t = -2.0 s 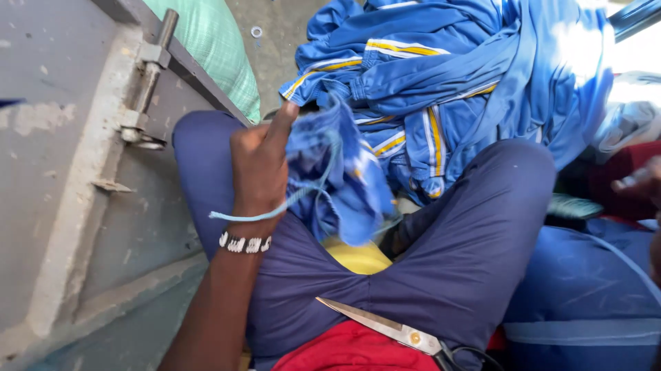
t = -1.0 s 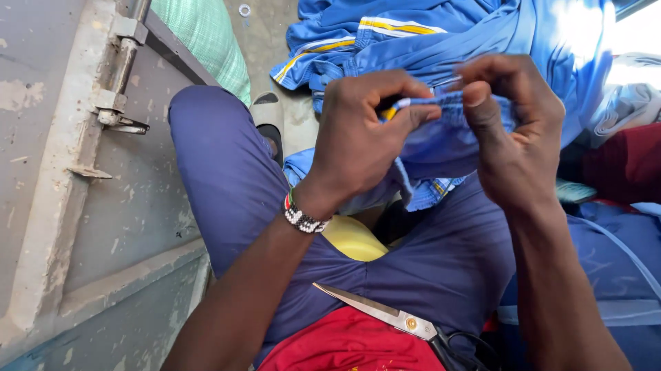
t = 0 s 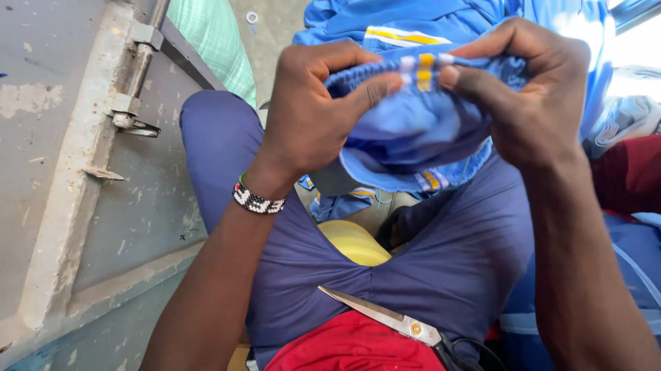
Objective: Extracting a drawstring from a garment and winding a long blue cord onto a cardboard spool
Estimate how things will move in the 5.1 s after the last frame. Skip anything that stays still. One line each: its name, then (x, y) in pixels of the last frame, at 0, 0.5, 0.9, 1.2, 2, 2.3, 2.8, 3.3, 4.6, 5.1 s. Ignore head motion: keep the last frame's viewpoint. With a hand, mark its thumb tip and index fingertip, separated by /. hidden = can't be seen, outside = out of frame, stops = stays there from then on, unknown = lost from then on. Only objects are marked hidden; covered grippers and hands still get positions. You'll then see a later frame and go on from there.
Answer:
blue shorts with yellow and white stripes: (418, 118) (395, 156) (359, 140) (325, 135) (351, 175) (310, 187) (340, 182) (350, 200) hidden hidden
light blue drawstring: hidden hidden (423, 158) (494, 134) (545, 194) (545, 194) hidden hidden (467, 127) (438, 127)
left hand: (406, 76)/(393, 80) (417, 96)/(387, 118) (386, 76)/(357, 116) (313, 56)/(288, 95) (373, 128)/(371, 143) (335, 139)/(333, 150) (378, 228)/(362, 220) (370, 180)/(363, 203) unknown
right hand: (440, 66)/(458, 55) (443, 107)/(419, 85) (420, 151)/(426, 142) (524, 138)/(523, 147) (444, 185)/(446, 155) (415, 152)/(406, 161) (442, 145)/(442, 160) (446, 154)/(441, 156) (495, 95)/(485, 101) (453, 98)/(446, 104)

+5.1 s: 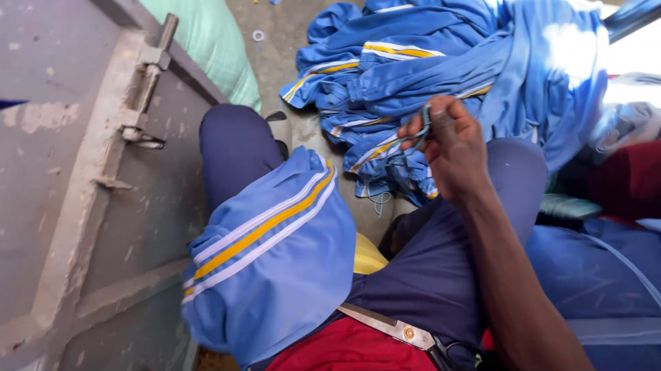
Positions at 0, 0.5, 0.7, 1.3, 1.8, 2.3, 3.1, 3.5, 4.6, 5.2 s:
light blue drawstring: (421, 132) (473, 133) (515, 150) (511, 189) (524, 212) hidden hidden hidden hidden hidden
flat spool of light blue cord: (566, 205) (566, 205) (566, 205) (566, 205) (566, 205) (566, 205) (590, 208) (585, 195) (396, 143) (345, 128)
right hand: (434, 104)/(428, 110) (501, 122)/(488, 131) (584, 141)/(568, 151) (540, 173)/(522, 180) (613, 215)/(605, 217) unknown

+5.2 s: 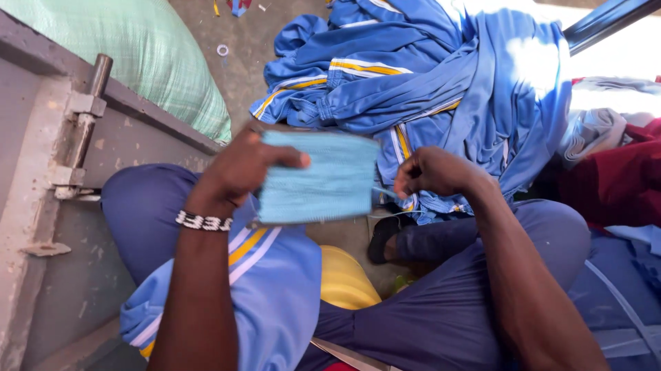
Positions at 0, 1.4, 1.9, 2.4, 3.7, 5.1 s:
flat spool of light blue cord: (316, 176) (169, 33) (241, 66) (283, 62) (310, 76) (266, 56)
left hand: (275, 166)/(303, 169) (141, 32)/(126, 53) (211, 57)/(214, 77) (261, 61)/(249, 58) (295, 72)/(279, 69) (247, 42)/(244, 31)
right hand: (398, 194)/(395, 193) outside (524, 215)/(533, 205) (453, 238)/(463, 224) (445, 249)/(442, 254) unknown

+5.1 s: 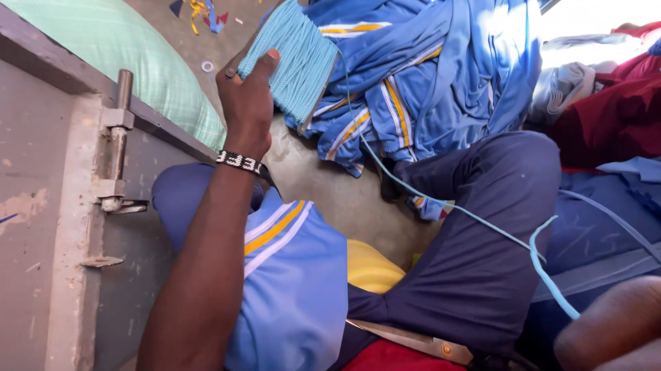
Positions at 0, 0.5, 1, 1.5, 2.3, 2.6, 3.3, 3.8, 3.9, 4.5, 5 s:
flat spool of light blue cord: (294, 62) (317, 79) (332, 51) (425, 4) (405, 22) (391, 17) (365, 83) (399, 59) (379, 76) (382, 60) (369, 83)
left hand: (273, 53)/(266, 44) (298, 59)/(291, 64) (308, 52)/(306, 69) (355, 69)/(371, 89) outside/(419, 40) (362, 76)/(345, 64) (309, 46)/(322, 33) (321, 44)/(327, 31) (313, 35)/(316, 42) (304, 42)/(314, 68) (329, 58)/(346, 53)

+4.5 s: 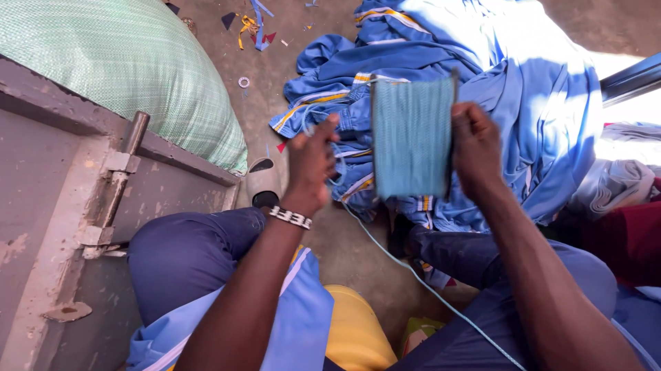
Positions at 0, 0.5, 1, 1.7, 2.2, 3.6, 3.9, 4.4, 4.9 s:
flat spool of light blue cord: (413, 137) (390, 174) (397, 193) (398, 199) (477, 118) (411, 134) (433, 110) (423, 75) (430, 72)
left hand: (331, 115)/(336, 140) (354, 133)/(373, 131) (303, 86)/(318, 69) (293, 79)/(312, 65) (360, 161)/(356, 165) (298, 158)/(284, 158) (293, 130)/(301, 140) (384, 196)/(386, 209) (388, 165)/(387, 149)
right hand: (450, 112)/(442, 122) (427, 138)/(430, 149) (413, 154)/(425, 170) (415, 157)/(421, 171) (521, 91)/(515, 102) (423, 93)/(425, 111) (471, 63)/(469, 84) (474, 46)/(457, 61) (483, 50)/(467, 61)

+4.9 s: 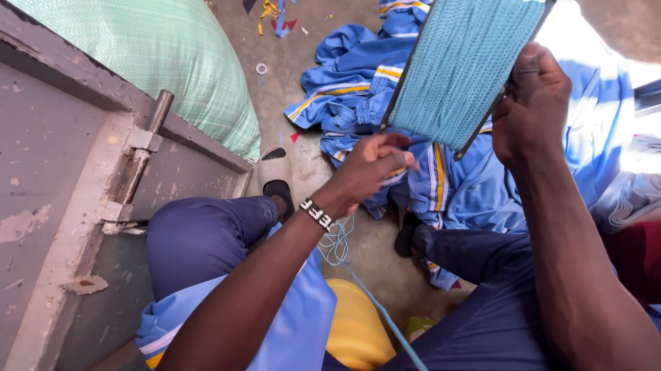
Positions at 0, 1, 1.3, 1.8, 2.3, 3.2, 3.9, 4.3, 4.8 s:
flat spool of light blue cord: (467, 67) (465, 88) (405, 163) (453, 108) (452, 84) (447, 128) (471, 101) (405, 178) (425, 153)
left hand: (414, 161)/(412, 145) (404, 160)/(425, 170) (319, 66)/(333, 57) (382, 130)/(405, 144) (413, 160)/(434, 162) (386, 125)/(408, 129) (399, 129)/(414, 150) (337, 83)/(355, 67) (353, 73)/(365, 60)
right hand: (527, 46)/(508, 57) (501, 68)/(495, 79) (430, 120)/(441, 139) (491, 88)/(493, 101) (497, 60)/(492, 80) (479, 105)/(478, 114) (503, 94)/(498, 94) (432, 127)/(432, 146) (452, 118)/(448, 125)

